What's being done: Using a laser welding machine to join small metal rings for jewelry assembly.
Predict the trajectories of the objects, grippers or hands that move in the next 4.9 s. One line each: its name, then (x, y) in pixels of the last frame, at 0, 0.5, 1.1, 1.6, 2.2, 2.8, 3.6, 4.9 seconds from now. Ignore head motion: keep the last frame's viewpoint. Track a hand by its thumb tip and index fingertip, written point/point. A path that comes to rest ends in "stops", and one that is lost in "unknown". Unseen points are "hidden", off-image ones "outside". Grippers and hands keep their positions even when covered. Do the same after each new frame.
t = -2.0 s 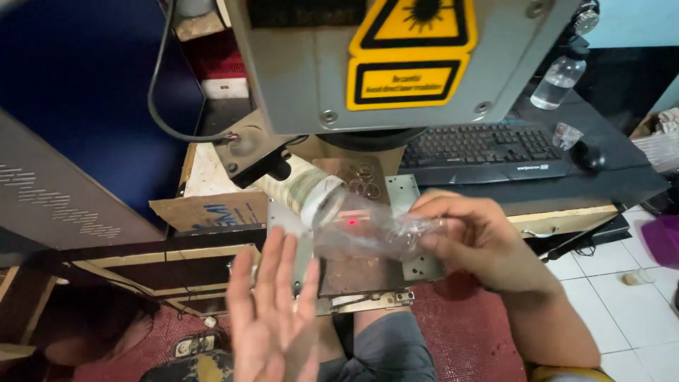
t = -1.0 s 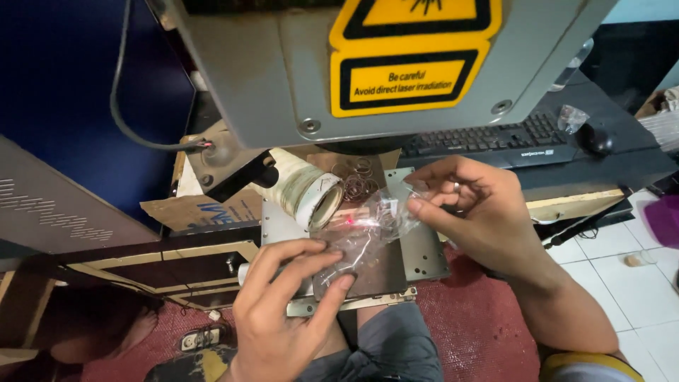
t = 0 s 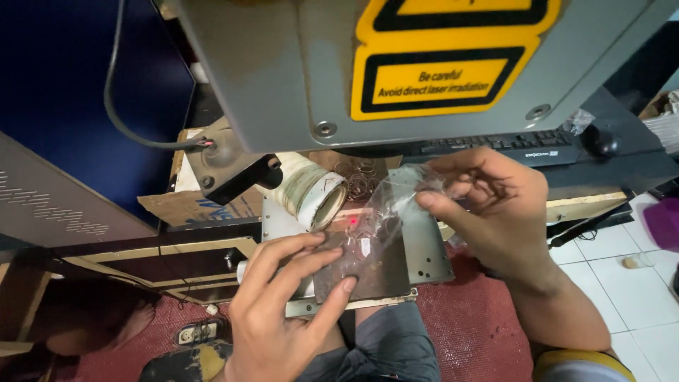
clear plastic bag: (380, 225) (382, 225) (381, 228) (387, 234) (393, 233) (404, 232) (419, 232) (426, 238)
bunch of thin metal rings: (366, 231) (357, 237) (356, 246) (354, 248) (357, 248) (358, 246) stops
left hand: (349, 275)/(335, 252) (343, 267)/(336, 256) (351, 271)/(335, 251) (360, 273)/(339, 244) (365, 278)/(337, 244) (361, 282)/(346, 273) (364, 271)/(358, 257) (357, 263)/(349, 256)
right hand: (418, 197)/(430, 167) (397, 228)/(390, 213) (387, 231)/(385, 219) (385, 249)/(377, 220) (390, 237)/(381, 235) (389, 246)/(374, 226) (404, 231)/(389, 233) (395, 255)/(388, 248)

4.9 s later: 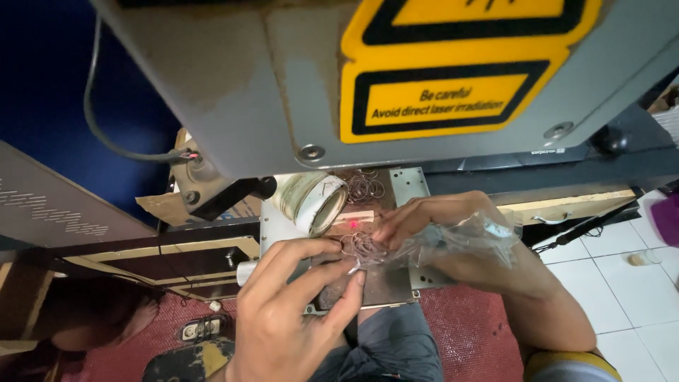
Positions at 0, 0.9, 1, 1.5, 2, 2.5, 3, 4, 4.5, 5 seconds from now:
clear plastic bag: (430, 244) (436, 244) (440, 242) (449, 228) (465, 218) (474, 212) (497, 240) (508, 243) (489, 216) (483, 225)
left hand: (358, 269)/(350, 261) (343, 292)/(347, 285) (348, 299)/(354, 296) (359, 287)/(367, 284) (361, 283)/(365, 287) (354, 284)/(359, 280) (393, 248)/(396, 237) (395, 233)/(425, 238) (439, 267)/(423, 245) (420, 228)/(422, 220)
right hand: (398, 261)/(390, 253) (398, 260)/(401, 252) (399, 244)/(403, 254) (403, 231)/(404, 238) (425, 228)/(434, 218) (426, 231)/(441, 216) (436, 247)/(461, 231) (535, 233)/(503, 201) (504, 208)/(494, 196) (524, 238)/(506, 221)

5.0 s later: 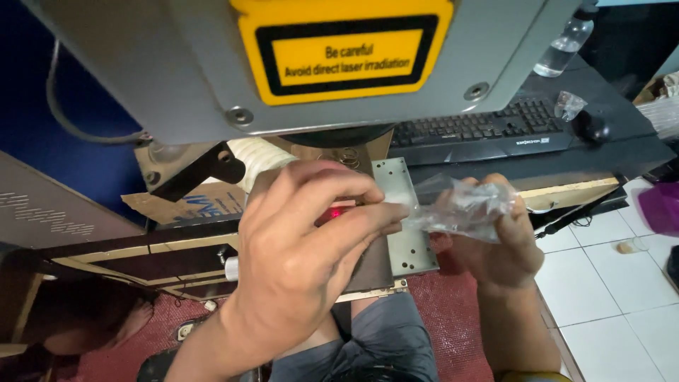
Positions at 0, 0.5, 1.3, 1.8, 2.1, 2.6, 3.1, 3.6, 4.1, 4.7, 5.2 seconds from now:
clear plastic bag: (458, 208) (433, 209) (421, 317) (383, 323) (339, 312) (337, 298) (337, 303) (342, 293) (346, 292) (343, 296) (304, 281)
left hand: (393, 210)/(395, 203) (391, 206)/(397, 203) (400, 342)/(366, 245) (366, 337)/(359, 286) (335, 319)/(308, 277) (328, 311)/(300, 266) (328, 314)/(303, 259) (327, 307)/(303, 257) (336, 301)/(313, 255) (337, 305)/(313, 271) (295, 280)/(288, 271)
right hand: (500, 221)/(484, 206) (454, 256)/(444, 213) (474, 378)/(466, 267) (449, 360)/(408, 295) (379, 169)/(351, 154) (360, 166)/(356, 147) (355, 157)/(347, 148) (371, 162)/(372, 152) (368, 262)/(363, 258) (370, 270)/(355, 269) (370, 203)/(423, 196)

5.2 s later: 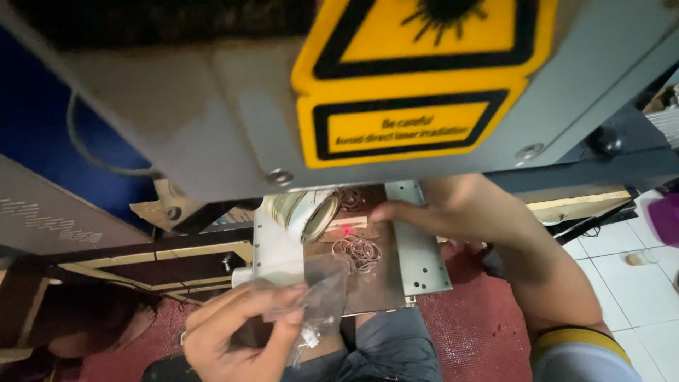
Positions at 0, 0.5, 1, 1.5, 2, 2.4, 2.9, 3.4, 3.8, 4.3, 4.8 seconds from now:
clear plastic bag: (316, 302) (313, 307) (318, 304) (327, 298) (342, 291) (342, 289) (338, 292) (341, 292) (340, 293) (338, 297) (330, 303)
cluster of small silver rings: (351, 197) (353, 197) (354, 197) (351, 192) (375, 218) (354, 253) (343, 264) (348, 267) (346, 263) (338, 274) (328, 284)
left hand: (307, 301)/(300, 292) (301, 299)/(295, 284) (307, 296)/(302, 273) (316, 295)/(301, 269) (325, 299)/(310, 273) (330, 297)/(314, 269) (325, 292)/(310, 270) (326, 291)/(317, 271) (327, 293)/(314, 270) (320, 294)/(316, 273) (311, 296)/(318, 275)
right hand: (381, 219)/(436, 213) (356, 213)/(345, 145) (362, 196)/(353, 181) (358, 189)/(356, 167) (382, 219)/(401, 195) (372, 236)/(372, 237) (348, 256)/(348, 245) (364, 266)/(361, 266) (362, 256)/(365, 251) (343, 269)/(339, 259) (336, 275)/(325, 266)

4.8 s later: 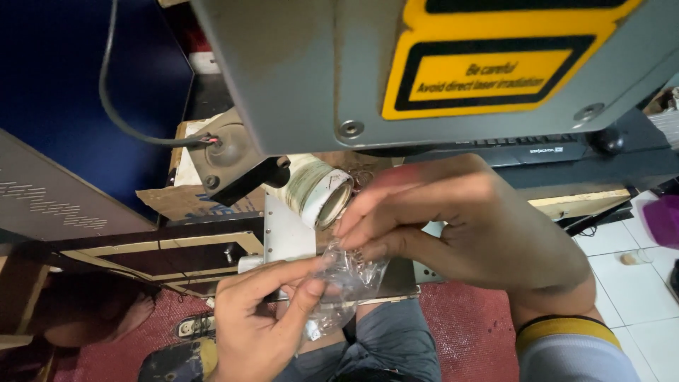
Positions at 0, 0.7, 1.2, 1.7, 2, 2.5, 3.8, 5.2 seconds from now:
clear plastic bag: (342, 286) (333, 288) (333, 288) (333, 288) (330, 287) (307, 257) (303, 256) (347, 273)
cluster of small silver rings: (352, 258) (349, 259) (340, 252) (338, 280) (338, 287) (328, 289) stops
left hand: (323, 279)/(330, 259) (314, 273)/(323, 257) (318, 275)/(320, 257) (323, 279)/(315, 250) (320, 290)/(312, 251) (322, 290)/(303, 243) (323, 287)/(304, 250) (344, 304)/(331, 266)
right hand: (354, 254)/(344, 245) (354, 285)/(331, 250) (352, 256)/(370, 257) (349, 251)/(362, 257) (350, 250)/(360, 253) (380, 210)/(371, 186) (387, 182)/(364, 180) (372, 248)/(392, 265)

